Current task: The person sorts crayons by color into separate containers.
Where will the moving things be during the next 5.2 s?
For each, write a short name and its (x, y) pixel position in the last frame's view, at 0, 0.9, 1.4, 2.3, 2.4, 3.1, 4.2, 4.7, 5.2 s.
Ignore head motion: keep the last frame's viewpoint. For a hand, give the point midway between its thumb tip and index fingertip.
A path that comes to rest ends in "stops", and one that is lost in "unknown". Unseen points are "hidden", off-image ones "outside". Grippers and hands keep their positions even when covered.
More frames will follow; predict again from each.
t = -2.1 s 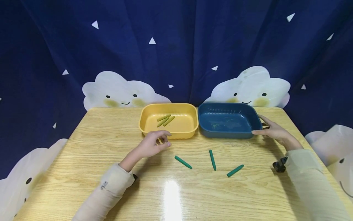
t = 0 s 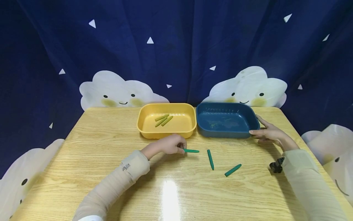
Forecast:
green crayon: (191, 151) (209, 123) (216, 110) (226, 100) (227, 101) (225, 115) (222, 118) stops
left hand: (186, 152) (204, 125) (211, 112) (220, 95) (221, 95) (220, 110) (218, 107) (225, 115) (222, 136)

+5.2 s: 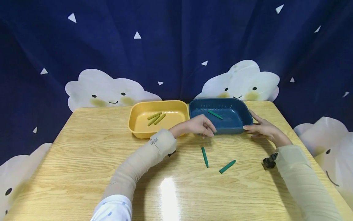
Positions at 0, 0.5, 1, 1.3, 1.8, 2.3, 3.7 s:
green crayon: (205, 157) (205, 157) (206, 157) (213, 145) (226, 110) (231, 95) (215, 116)
left hand: (215, 133) (207, 152) (203, 150) (210, 138) (220, 106) (225, 91) unknown

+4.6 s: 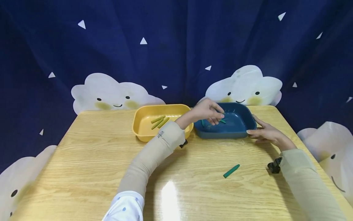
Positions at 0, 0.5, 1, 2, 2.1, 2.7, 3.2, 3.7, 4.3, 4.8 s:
green crayon: (231, 171) (231, 171) (231, 171) (232, 169) (231, 168) (232, 168) (235, 155) (240, 132) (244, 108) (250, 95)

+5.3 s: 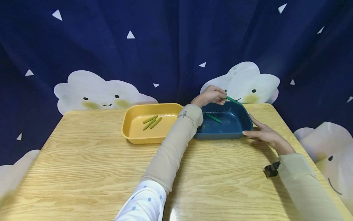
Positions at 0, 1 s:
green crayon: (233, 101) (216, 118)

